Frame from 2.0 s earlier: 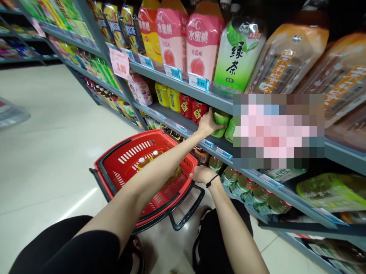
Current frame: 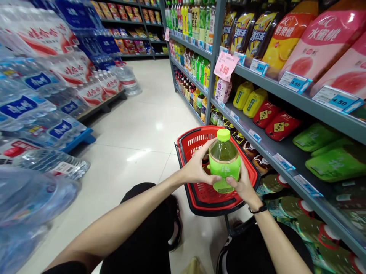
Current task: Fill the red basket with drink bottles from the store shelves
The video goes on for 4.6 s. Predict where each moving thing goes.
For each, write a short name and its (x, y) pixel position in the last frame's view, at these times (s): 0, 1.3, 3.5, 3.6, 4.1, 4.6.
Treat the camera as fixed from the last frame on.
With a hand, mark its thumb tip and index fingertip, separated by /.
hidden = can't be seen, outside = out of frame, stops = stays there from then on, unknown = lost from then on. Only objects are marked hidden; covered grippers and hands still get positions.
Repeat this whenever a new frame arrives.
light green tea bottle: (224, 161) (230, 162) (233, 162) (233, 163) (244, 176) (226, 157)
left hand: (221, 180)/(222, 138) (228, 180)/(225, 140) (231, 175)/(228, 148) (229, 176)/(228, 151) (230, 191)/(240, 162) (224, 148)/(222, 135)
right hand: (224, 179)/(228, 164) (230, 175)/(230, 159) (249, 163)/(235, 161) (250, 165)/(240, 158) (269, 173)/(255, 154) (230, 168)/(225, 166)

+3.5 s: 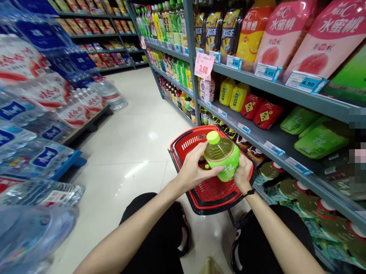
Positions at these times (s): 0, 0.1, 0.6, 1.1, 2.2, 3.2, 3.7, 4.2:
red shopping basket: (210, 172) (210, 172) (210, 172) (210, 172) (210, 172) (210, 172) (210, 172) (206, 160)
light green tea bottle: (222, 157) (222, 158) (232, 167) (213, 153) (224, 156) (228, 175) stops
left hand: (223, 169)/(217, 144) (222, 171)/(217, 147) (225, 185)/(227, 155) (212, 145)/(210, 133) (216, 151)/(212, 148) (230, 176)/(226, 170) (230, 147)/(231, 147) (316, 139)/(311, 126)
right hand: (240, 155)/(228, 156) (241, 157)/(231, 151) (258, 161)/(244, 145) (222, 163)/(219, 162) (248, 150)/(244, 152) (272, 154)/(266, 157) (260, 168)/(259, 171) (242, 172)/(239, 169)

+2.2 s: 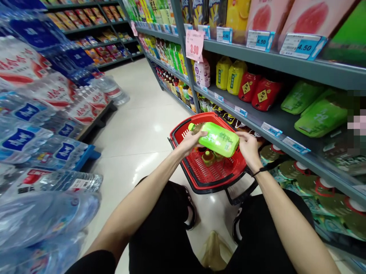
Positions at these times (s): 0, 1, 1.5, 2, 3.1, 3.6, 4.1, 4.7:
red shopping basket: (209, 156) (209, 156) (209, 156) (202, 145) (211, 155) stops
light green tea bottle: (217, 139) (228, 160) (225, 160) (225, 160) (225, 160) (225, 160) hidden hidden
light green tea bottle: (321, 118) (321, 118) (321, 118) (316, 117) (306, 125) (234, 119) (202, 134) (196, 136)
left hand: (208, 135)/(205, 133) (229, 161)/(226, 155) (227, 132)/(228, 132) (316, 116)/(312, 103) (289, 125)/(311, 115) (234, 123)/(222, 99) (210, 136)/(202, 111) (205, 142)/(194, 115)
right hand: (241, 132)/(237, 135) (267, 136)/(262, 138) (256, 151)/(255, 153) (237, 155)/(236, 153) (239, 159)/(241, 157) (248, 124)/(234, 126) (213, 138)/(210, 132) (210, 150)/(209, 132)

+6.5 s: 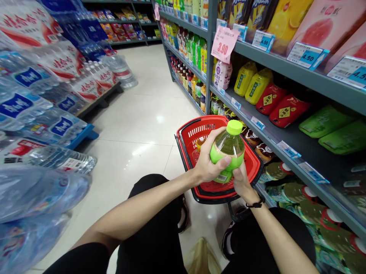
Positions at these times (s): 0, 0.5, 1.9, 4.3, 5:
red shopping basket: (217, 161) (217, 161) (217, 161) (206, 151) (207, 153)
light green tea bottle: (228, 152) (228, 152) (211, 139) (215, 169) (215, 169)
right hand: (235, 167)/(228, 146) (234, 169)/(229, 144) (238, 161)/(232, 137) outside (365, 171)/outside

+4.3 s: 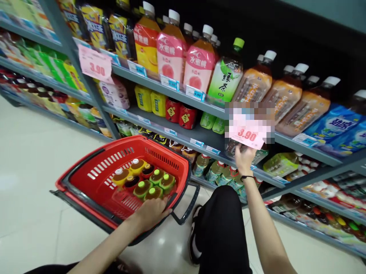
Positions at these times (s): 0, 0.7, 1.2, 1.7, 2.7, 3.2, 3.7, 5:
red shopping basket: (126, 183) (127, 185) (129, 188) (134, 188) stops
brown tea bottle with dark green label and white cap: (233, 148) (231, 148) (205, 134) (146, 153) (162, 162) (166, 164) (164, 166) (164, 166)
left hand: (169, 208)/(166, 202) (170, 217)/(171, 205) (169, 202)/(170, 189) (154, 172)/(141, 152) (167, 187)/(145, 164) (169, 188)/(149, 165) (165, 191)/(143, 169) (165, 192)/(144, 170)
right hand: (240, 143)/(242, 140) (227, 138)/(235, 133) (200, 138)/(198, 126) (131, 164)/(140, 128) (158, 176)/(166, 144) (160, 180)/(170, 146) (158, 185)/(167, 147) (158, 190)/(168, 148)

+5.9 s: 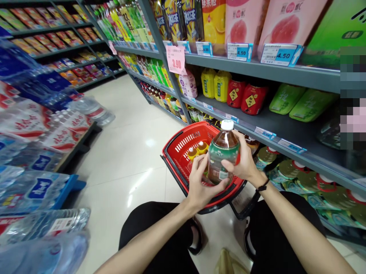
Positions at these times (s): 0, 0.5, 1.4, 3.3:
brown tea bottle with dark green label and white cap: (223, 154) (211, 153) (196, 164) (191, 170)
left hand: (226, 177)/(214, 154) (199, 155)/(209, 152) (189, 167)/(192, 154) unknown
right hand: (222, 161)/(229, 131) (223, 144)/(224, 137) (198, 161)/(206, 159) (187, 169)/(188, 163)

